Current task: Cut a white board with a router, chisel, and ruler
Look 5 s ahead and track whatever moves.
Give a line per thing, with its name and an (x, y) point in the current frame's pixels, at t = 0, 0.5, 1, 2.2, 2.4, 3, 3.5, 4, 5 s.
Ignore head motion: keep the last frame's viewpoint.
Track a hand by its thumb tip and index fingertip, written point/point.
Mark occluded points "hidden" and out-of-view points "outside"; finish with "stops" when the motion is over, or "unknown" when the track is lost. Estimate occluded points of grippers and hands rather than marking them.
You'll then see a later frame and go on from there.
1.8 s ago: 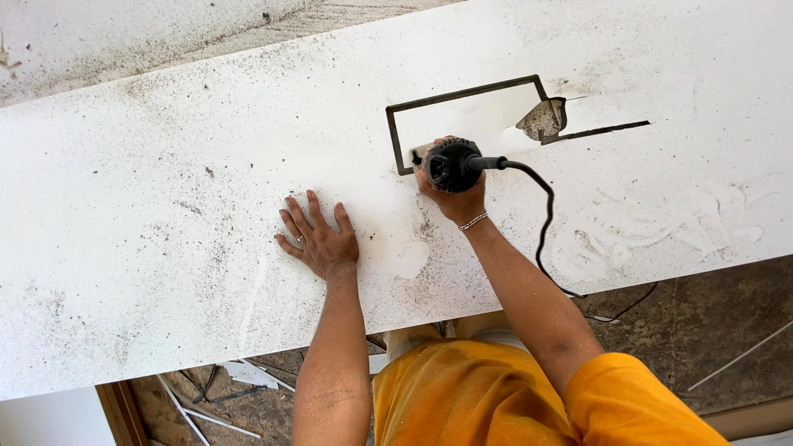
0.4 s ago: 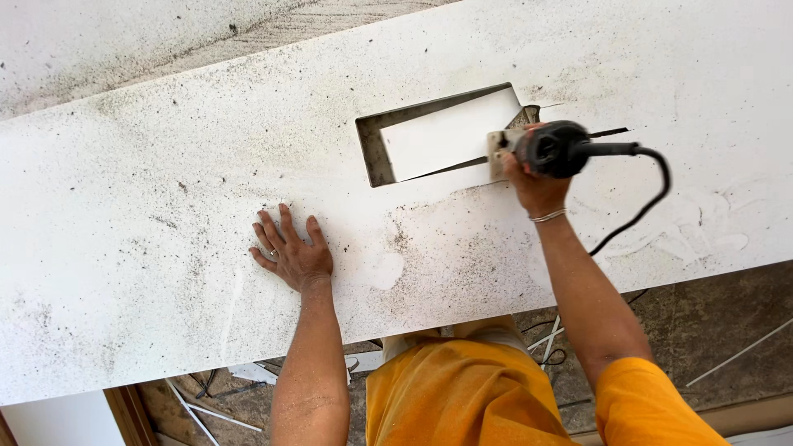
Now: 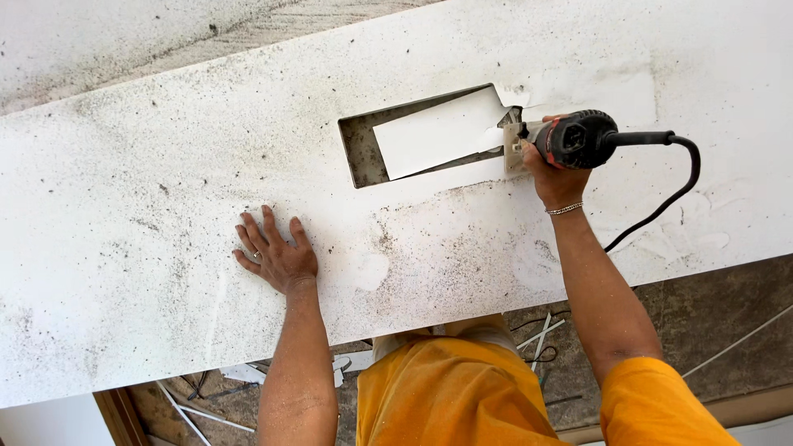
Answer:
black corded trim router: (567, 140) (462, 168) (435, 173) (643, 128) (650, 127) (568, 144) (630, 122) (634, 121) (634, 129)
left hand: (294, 221)/(263, 209) (294, 221)/(263, 210) (294, 222)/(265, 210) (296, 221)/(268, 211) (296, 221)/(270, 210) (293, 219)/(267, 209) (375, 215)/(354, 200) (532, 159)/(520, 148) (538, 142)/(525, 126)
right hand: (519, 143)/(547, 126) (428, 173)/(448, 154) (404, 181)/(419, 161) (591, 131)/(625, 113) (597, 129)/(630, 109) (526, 150)/(552, 131) (577, 129)/(605, 112) (588, 131)/(614, 111) (577, 142)/(594, 126)

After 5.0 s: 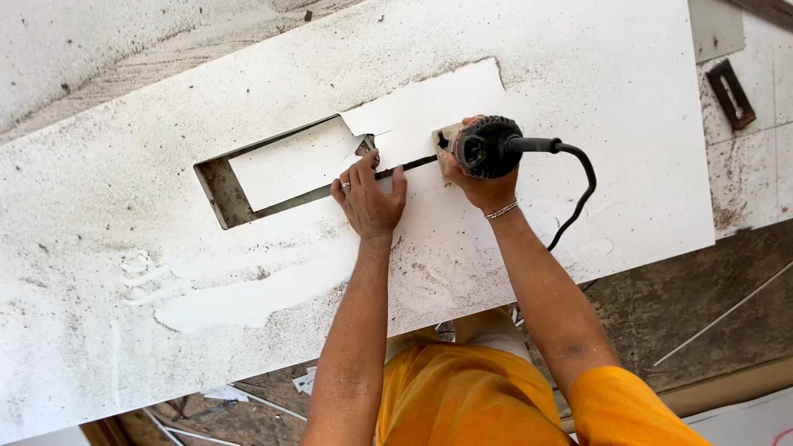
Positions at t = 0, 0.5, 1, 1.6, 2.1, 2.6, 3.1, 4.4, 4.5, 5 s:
black corded trim router: (481, 147) (459, 153) (477, 144) (382, 177) (369, 182) (324, 110) (322, 95) (445, 59) (457, 54) (515, 35)
shorter white laminate offcut: (294, 162) (294, 162) (294, 162) (264, 167) (261, 170) stops
left hand: (395, 167)/(376, 153) (412, 180)/(400, 150) (392, 177)/(375, 157) (295, 199)/(277, 178) (303, 198)/(294, 178) (304, 188)/(290, 175) (303, 187)/(290, 172) (307, 186)/(296, 172) stops
right hand: (430, 164)/(440, 148) (425, 164)/(435, 149) (436, 160)/(453, 143) (353, 190)/(365, 172) (329, 190)/(345, 167) (289, 129)/(309, 101) (290, 121)/(309, 95) (407, 79)/(437, 46) (418, 73)/(450, 39) (467, 55)/(505, 20)

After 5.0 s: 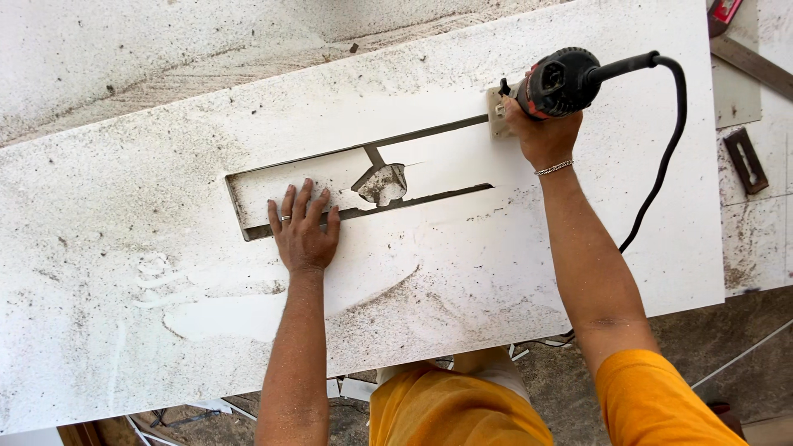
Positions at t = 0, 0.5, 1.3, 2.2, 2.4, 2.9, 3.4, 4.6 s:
black corded trim router: (551, 87) (567, 84) (579, 153) (526, 184) (467, 196) (513, 188) (580, 173) outside
shorter white laminate offcut: (295, 186) (295, 186) (295, 186) (295, 186) (295, 186) (295, 186) (295, 186) (259, 193)
longer white laminate offcut: (446, 159) (446, 159) (446, 159) (446, 159) (446, 159) (446, 159) (446, 159) (374, 165)
left hand: (335, 208)/(328, 194) (334, 209)/(329, 196) (337, 208)/(329, 195) (338, 206)/(327, 195) (335, 206)/(326, 197) (341, 207)/(322, 201) (334, 204)/(323, 201) (279, 189)/(264, 193)
right hand: (503, 100)/(543, 72) (520, 99)/(539, 87) (526, 163)/(554, 142) (482, 191)/(507, 173) (432, 204)/(450, 186) (467, 198)/(491, 178) (528, 179)/(559, 160) outside

